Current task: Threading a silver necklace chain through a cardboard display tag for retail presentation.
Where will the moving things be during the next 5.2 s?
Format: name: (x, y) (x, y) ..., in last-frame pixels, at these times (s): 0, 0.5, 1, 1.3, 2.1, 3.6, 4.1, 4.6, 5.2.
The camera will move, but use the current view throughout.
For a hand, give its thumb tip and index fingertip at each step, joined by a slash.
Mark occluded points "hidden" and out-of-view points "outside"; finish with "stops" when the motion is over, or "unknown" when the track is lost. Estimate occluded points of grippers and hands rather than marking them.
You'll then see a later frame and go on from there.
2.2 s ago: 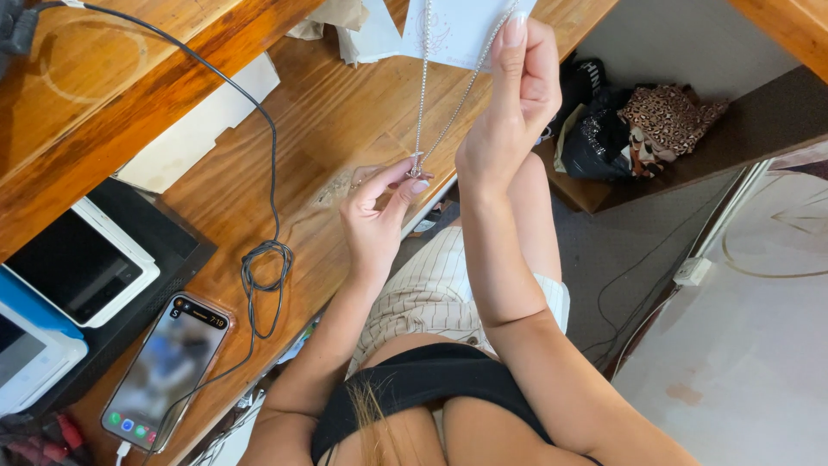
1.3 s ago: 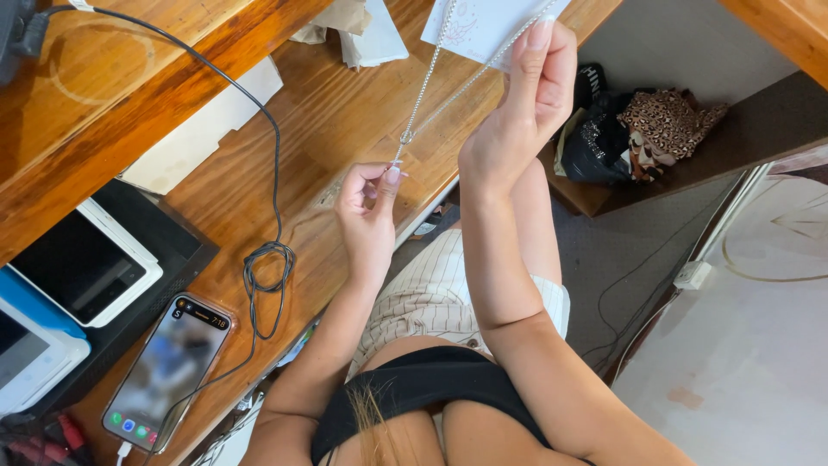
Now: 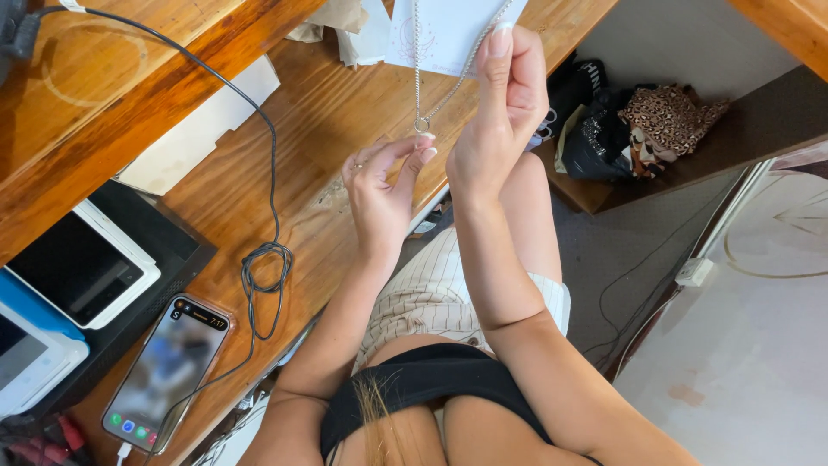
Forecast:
white cardboard display tag: (446, 30) (437, 37) (445, 34) (446, 36) (439, 42) (405, 63) (419, 56) (432, 50) (455, 38)
silver chain necklace: (435, 80) (428, 87) (432, 84) (430, 81) (420, 83) (405, 99) (411, 97) (420, 96) (435, 97)
left hand: (428, 152)/(429, 147) (425, 146)/(420, 148) (418, 147)/(420, 151) (419, 148)/(413, 143) (416, 142)/(421, 140) (423, 136)/(407, 126) (419, 140)/(406, 131) (422, 156)/(414, 143) (424, 166)/(415, 155)
right hand: (503, 40)/(480, 67) (487, 48)/(471, 81) (500, 50)/(478, 70) (499, 53)/(476, 78) (486, 57)/(465, 94) (448, 78)/(432, 100) (460, 74)/(444, 95) (473, 68)/(456, 98) (500, 55)/(479, 80)

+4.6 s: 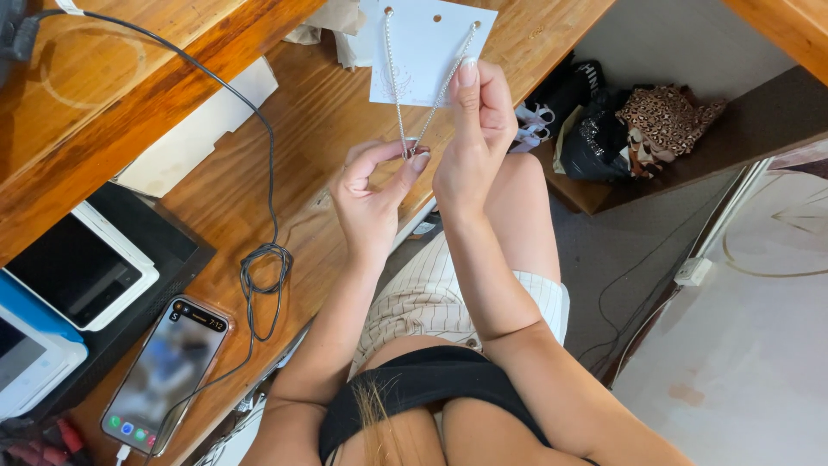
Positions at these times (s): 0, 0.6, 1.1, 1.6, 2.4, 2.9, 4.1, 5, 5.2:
white cardboard display tag: (428, 53) (451, 42) (462, 31) (458, 27) (470, 23) (436, 34) (438, 35) (429, 42) (429, 43)
silver chain necklace: (417, 98) (432, 99) (438, 101) (433, 98) (441, 95) (428, 82) (428, 84) (419, 85) (419, 89)
left hand: (420, 158)/(412, 145) (422, 168)/(412, 157) (423, 171)/(412, 160) (409, 170)/(407, 168) (418, 178)/(413, 185) (433, 156)/(418, 136) (418, 143)/(418, 144) (419, 141)/(413, 123) (412, 141)/(412, 145)
right hand: (469, 71)/(452, 100) (495, 58)/(475, 82) (521, 35)/(492, 60) (515, 23)/(494, 62) (531, 27)/(504, 62) (491, 42)/(472, 81) (491, 54)/(471, 84) (476, 61)/(460, 91) (475, 61)/(458, 90)

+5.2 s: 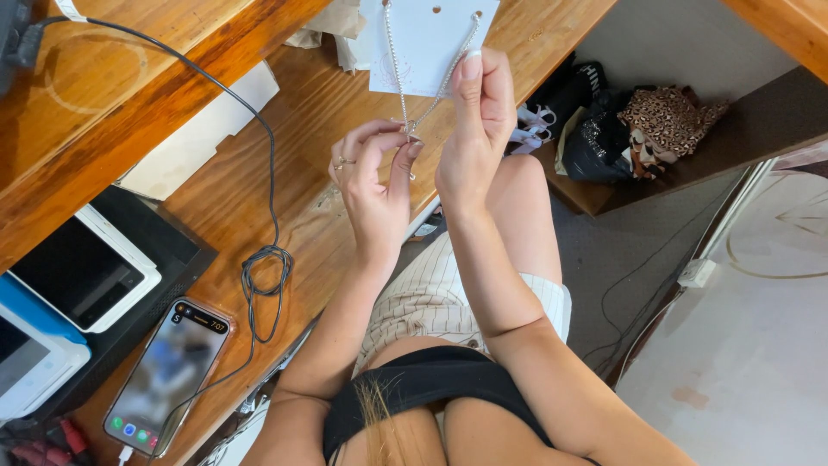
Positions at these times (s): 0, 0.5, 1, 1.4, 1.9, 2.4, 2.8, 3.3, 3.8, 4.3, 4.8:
white cardboard display tag: (428, 45) (426, 49) (425, 54) (404, 68) (404, 70) (402, 70) (402, 70) (407, 71) (431, 56) (436, 46) (440, 37)
silver chain necklace: (419, 91) (414, 90) (411, 93) (397, 104) (397, 106) (394, 107) (393, 108) (401, 109) (413, 107) stops
left hand: (413, 143)/(412, 146) (413, 140)/(403, 117) (415, 141)/(405, 127) (399, 126)/(405, 123) (400, 126)/(406, 116) (389, 122)/(407, 123) (394, 122)/(412, 126) (405, 133)/(415, 127) (407, 150)/(415, 141) (406, 156)/(414, 151) (406, 161)/(415, 159)
right hand: (474, 63)/(458, 92) (470, 69)/(452, 95) (469, 73)/(452, 98) (447, 87)/(430, 107) (443, 88)/(426, 106) (443, 88)/(426, 107) (442, 88)/(426, 107) (447, 87)/(431, 109) (472, 76)/(456, 105) (481, 67)/(460, 95) (487, 54)/(464, 79)

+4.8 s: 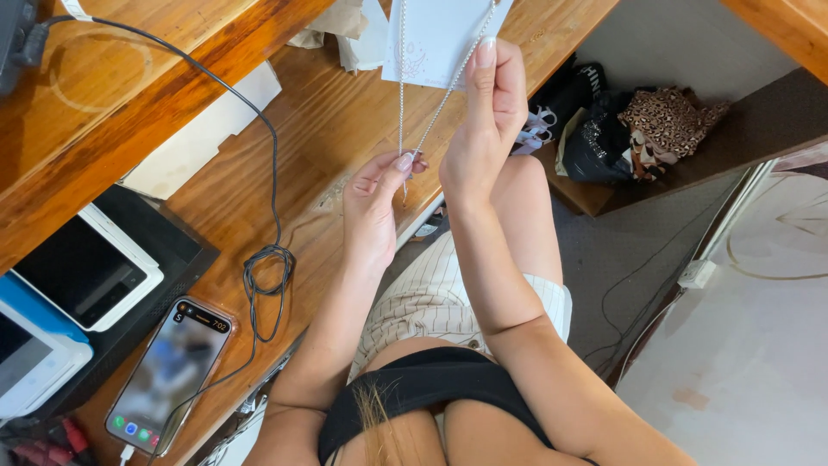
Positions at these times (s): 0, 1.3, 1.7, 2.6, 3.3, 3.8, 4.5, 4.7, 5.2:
white cardboard display tag: (444, 36) (449, 32) (448, 34) (456, 33) (423, 36) (425, 36) (421, 43) (430, 41) (389, 42)
silver chain necklace: (422, 104) (428, 105) (432, 109) (436, 103) (418, 84) (418, 88) (417, 92) (418, 94) (390, 95)
left hand: (408, 160)/(417, 158) (407, 173)/(418, 166) (412, 181)/(418, 184) (407, 184)/(407, 189) (428, 146)/(410, 128) (418, 156)/(412, 159) (418, 150)/(410, 150) (412, 157)/(410, 157) (393, 150)/(394, 145)
right hand: (490, 54)/(468, 78) (512, 28)/(489, 66) (509, 25)/(485, 59) (519, 26)/(496, 66) (479, 37)/(464, 72) (478, 45)/(460, 71) (469, 55)/(456, 88) (480, 53)/(464, 84) (432, 51)/(422, 46)

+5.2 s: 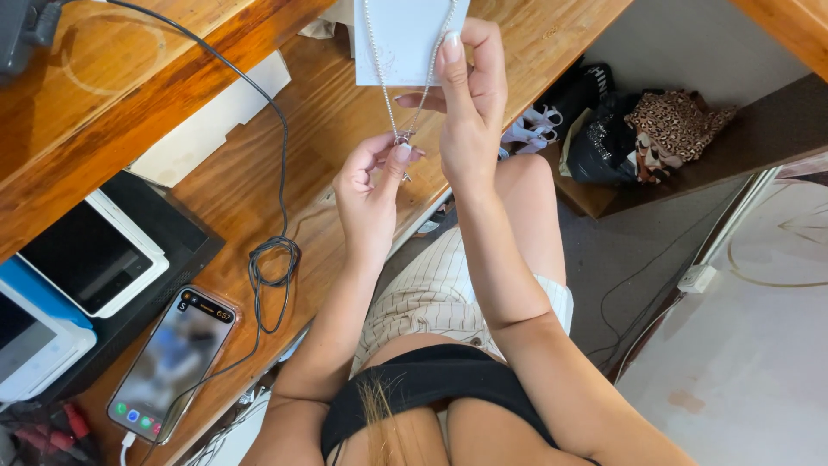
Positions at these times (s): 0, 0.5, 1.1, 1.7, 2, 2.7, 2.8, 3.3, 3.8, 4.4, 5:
white cardboard display tag: (408, 36) (391, 23) (372, 28) (373, 60) (378, 59) (386, 63) (388, 63) (387, 57) (384, 64) (372, 70) (384, 66)
silver chain necklace: (405, 91) (382, 85) (373, 78) (369, 92) (368, 94) (376, 92) (376, 90) (374, 82) (378, 99) (374, 105) (389, 104)
left hand: (404, 146)/(405, 141) (383, 157)/(389, 156) (376, 133)/(389, 129) (363, 132)/(384, 123) (368, 135)/(388, 142) (377, 134)/(393, 135) (379, 135)/(396, 139) (381, 134)/(394, 138) (354, 110)/(387, 108) (355, 103)/(383, 100) (381, 102)/(398, 98)
right hand: (451, 46)/(440, 42) (440, 21)/(431, 33) (414, 36)/(409, 57) (414, 66)/(414, 85) (418, 65)/(416, 85) (423, 71)/(422, 92) (424, 68)/(422, 89) (426, 70)/(423, 88) (425, 71)/(423, 90) (417, 79)/(415, 95) (425, 71)/(422, 93)

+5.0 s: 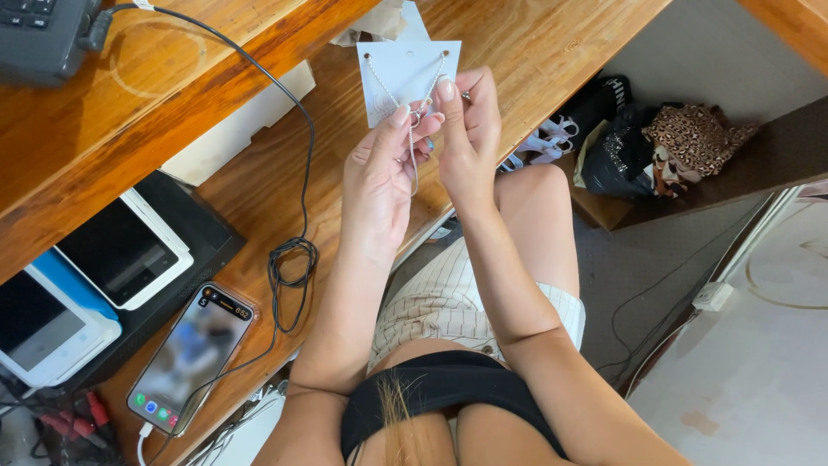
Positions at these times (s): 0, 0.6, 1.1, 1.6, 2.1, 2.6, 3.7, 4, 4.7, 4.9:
white cardboard display tag: (409, 78) (407, 81) (426, 69) (436, 54) (449, 45) (451, 40) (485, 19) (494, 14) (494, 22) (494, 23)
silver chain necklace: (411, 114) (409, 114) (420, 108) (424, 99) (435, 98) (439, 97) (464, 90) (470, 89) (466, 94) (468, 99)
left hand: (404, 112)/(420, 108) (402, 109)/(420, 100) (412, 120)/(432, 122) (411, 120)/(430, 115) (419, 129)/(437, 125) (423, 136)/(441, 132) (439, 149)/(452, 155) (441, 155)/(453, 159) (427, 155)/(449, 169) (438, 175)/(449, 165)
right hand: (449, 84)/(445, 104) (448, 89)/(443, 108) (466, 79)/(460, 99) (477, 66)/(467, 83) (490, 57)/(480, 80) (495, 48)/(484, 73) (542, 8)/(526, 32) outside/(541, 19) (558, 2)/(542, 26) (558, 8)/(540, 37)

